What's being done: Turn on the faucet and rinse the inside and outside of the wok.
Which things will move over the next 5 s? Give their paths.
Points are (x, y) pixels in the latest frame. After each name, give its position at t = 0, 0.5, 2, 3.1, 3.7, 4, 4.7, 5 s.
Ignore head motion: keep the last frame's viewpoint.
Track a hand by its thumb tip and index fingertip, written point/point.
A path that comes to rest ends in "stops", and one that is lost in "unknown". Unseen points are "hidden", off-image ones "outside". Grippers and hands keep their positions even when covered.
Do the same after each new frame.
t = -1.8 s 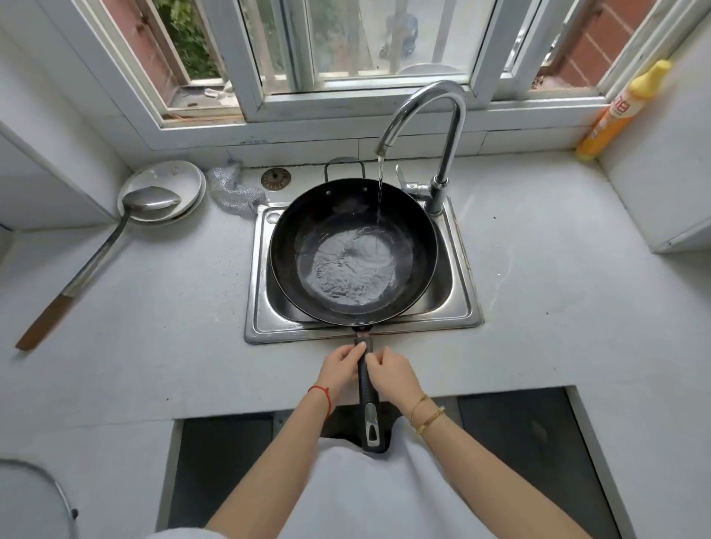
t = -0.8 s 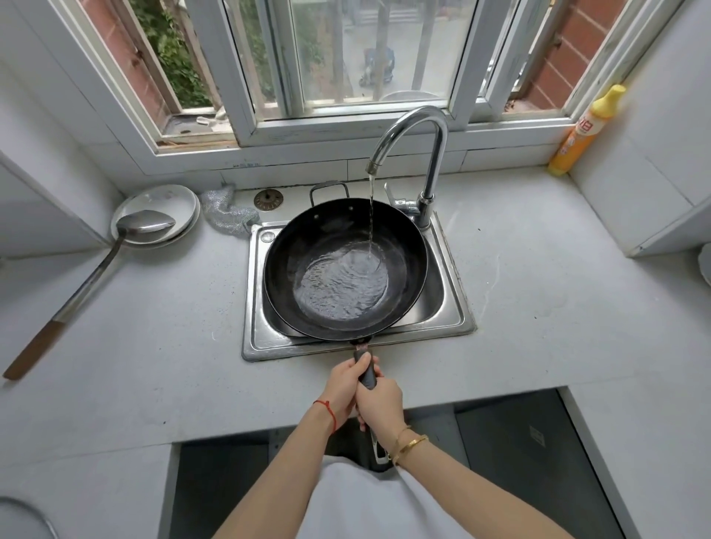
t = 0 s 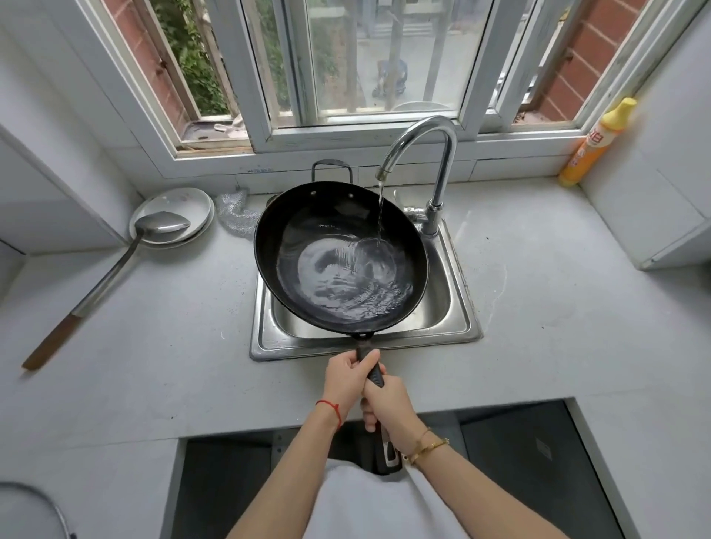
black wok: (341, 258) (340, 259) (331, 261) (327, 256) (319, 241) (315, 237) stops
left hand: (378, 353)/(380, 365) (379, 345)/(385, 353) (380, 353)/(386, 363) (377, 349)/(381, 357) (365, 342)/(363, 358) (358, 340)/(351, 358) (352, 337)/(345, 358) (354, 337)/(356, 349)
right hand: (360, 378)/(361, 392) (360, 371)/(360, 384) (364, 379)/(368, 393) (360, 377)/(367, 387) (347, 375)/(370, 380) (340, 375)/(366, 381) (334, 364)/(359, 380) (334, 370)/(361, 379)

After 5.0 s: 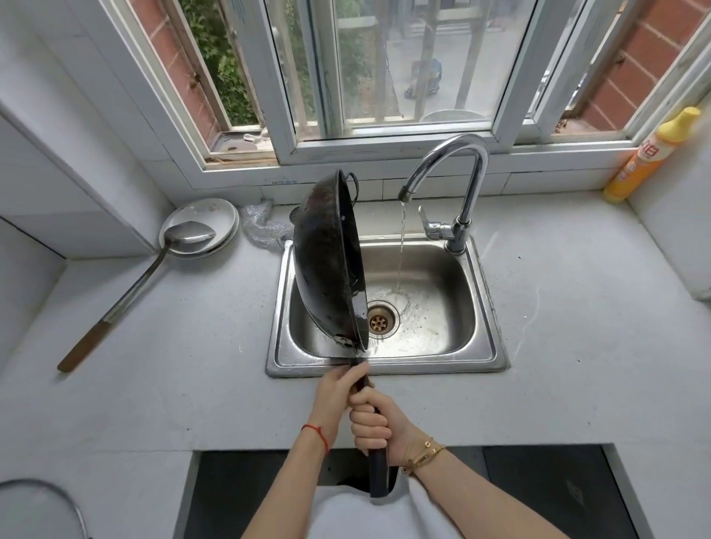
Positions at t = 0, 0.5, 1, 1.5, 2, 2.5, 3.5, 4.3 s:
black wok: (330, 261) (335, 265) (360, 268) (352, 274) (384, 257) (390, 250) (372, 255) (385, 257)
left hand: (369, 364)/(371, 377) (374, 373)/(382, 379) (388, 380)/(391, 386) (379, 374)/(377, 372) (403, 357)/(400, 358) (407, 349)/(403, 350) (399, 344)/(386, 359) (411, 357)/(404, 360)
right hand: (346, 399)/(373, 412) (356, 409)/(371, 419) (370, 399)/(373, 421) (359, 400)/(368, 415) (378, 381)/(389, 397) (383, 376)/(393, 389) (370, 373)/(387, 390) (382, 385)/(396, 404)

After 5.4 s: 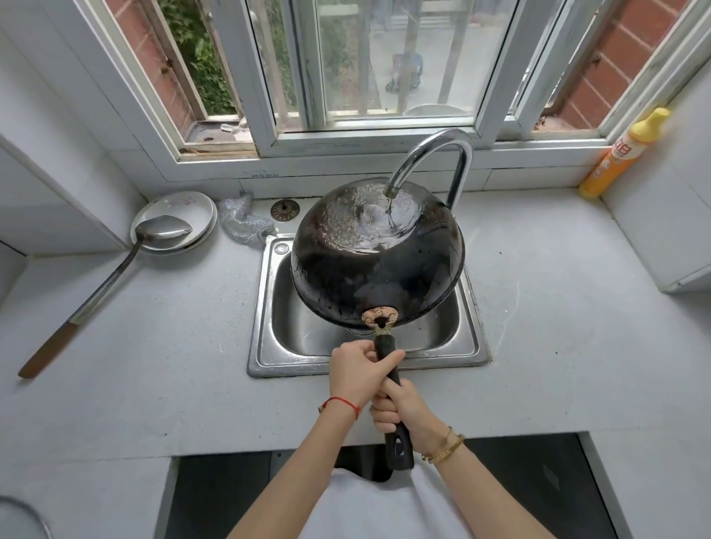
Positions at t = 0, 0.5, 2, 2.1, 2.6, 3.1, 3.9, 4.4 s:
black wok: (378, 253) (361, 248) (385, 255) (383, 253) (366, 236) (329, 237) (384, 257) (363, 245)
left hand: (405, 350)/(390, 362) (390, 338)/(373, 356) (415, 353)/(401, 365) (414, 349)/(400, 361) (396, 325)/(382, 342) (370, 322)/(361, 337) (415, 351)/(400, 366) (397, 334)/(383, 353)
right hand: (367, 378)/(389, 399) (355, 369)/(377, 387) (376, 386)/(399, 404) (375, 382)/(398, 399) (367, 360)/(386, 371) (341, 361)/(361, 368) (379, 384)/(403, 403) (368, 370)/(389, 380)

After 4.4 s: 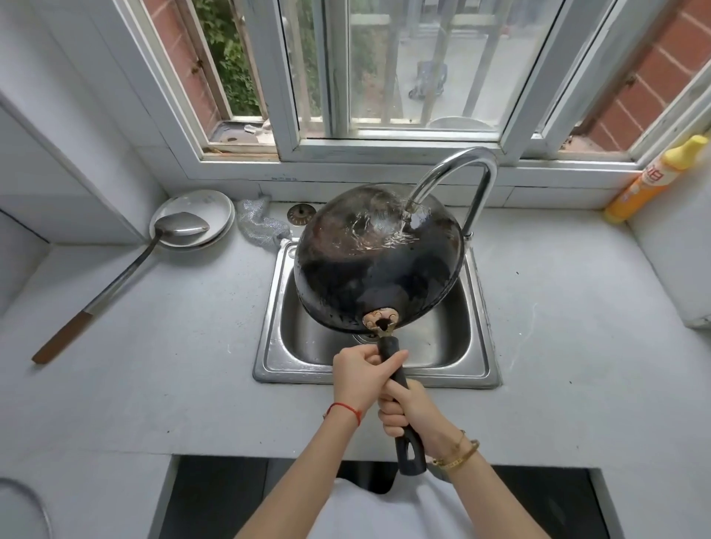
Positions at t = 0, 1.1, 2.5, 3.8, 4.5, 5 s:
black wok: (379, 258) (341, 270) (366, 283) (361, 297) stops
left hand: (407, 352)/(392, 370) (380, 375)/(386, 384) (392, 394)/(397, 386) (377, 410)/(389, 406) stops
right hand: (375, 386)/(396, 400) (365, 407)/(372, 421) (377, 408)/(381, 418) (361, 428)/(368, 428) (369, 426)/(371, 437) (431, 342)/(419, 346)

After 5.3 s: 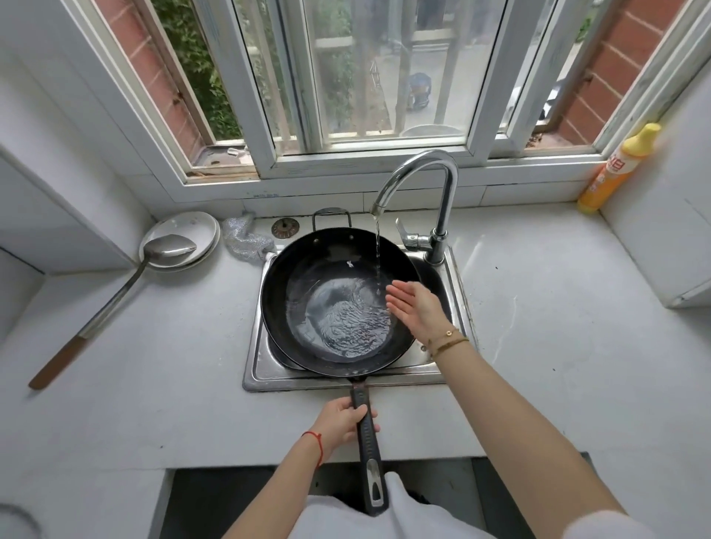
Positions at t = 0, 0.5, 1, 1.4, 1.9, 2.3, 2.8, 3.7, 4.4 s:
black wok: (341, 302) (344, 301) (345, 300) (345, 301) (345, 300) (344, 301) (343, 301) (341, 305) (327, 289)
left hand: (366, 409)/(372, 408) (366, 409)/(371, 406) (366, 409)/(371, 406) (366, 409)/(371, 407) (365, 409)/(370, 406) (365, 410)/(368, 406) (365, 411)/(371, 407) (371, 401)/(379, 405) (377, 395)/(382, 394)
right hand: (405, 286)/(390, 286) (414, 238)/(392, 243) (429, 229)/(403, 233) (427, 229)/(395, 237) (422, 226)/(394, 231) (433, 230)/(408, 234) (382, 387)/(390, 401) (357, 421)/(356, 439) (360, 417)/(361, 436)

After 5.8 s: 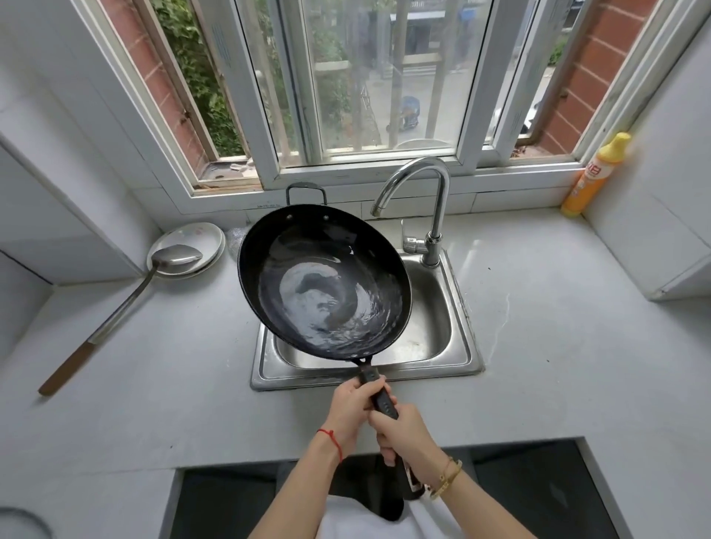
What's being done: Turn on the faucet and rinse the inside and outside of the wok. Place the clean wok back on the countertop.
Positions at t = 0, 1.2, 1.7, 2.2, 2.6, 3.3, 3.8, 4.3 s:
black wok: (324, 281) (331, 234) (330, 248) (319, 249) (317, 255) (271, 254) (232, 276) (360, 305)
left hand: (386, 382)/(387, 387) (354, 358)/(348, 367) (354, 368)/(348, 378) (346, 364)/(342, 373) (348, 366)/(344, 379) (333, 366)/(340, 377) (281, 429)/(298, 428) (366, 530)/(383, 534)
right hand: (368, 419)/(376, 427) (322, 393)/(357, 415) (323, 405)/(356, 428) (313, 405)/(347, 424) (320, 415)/(355, 426) (313, 396)/(323, 419) (254, 468)/(252, 482) (327, 531)/outside

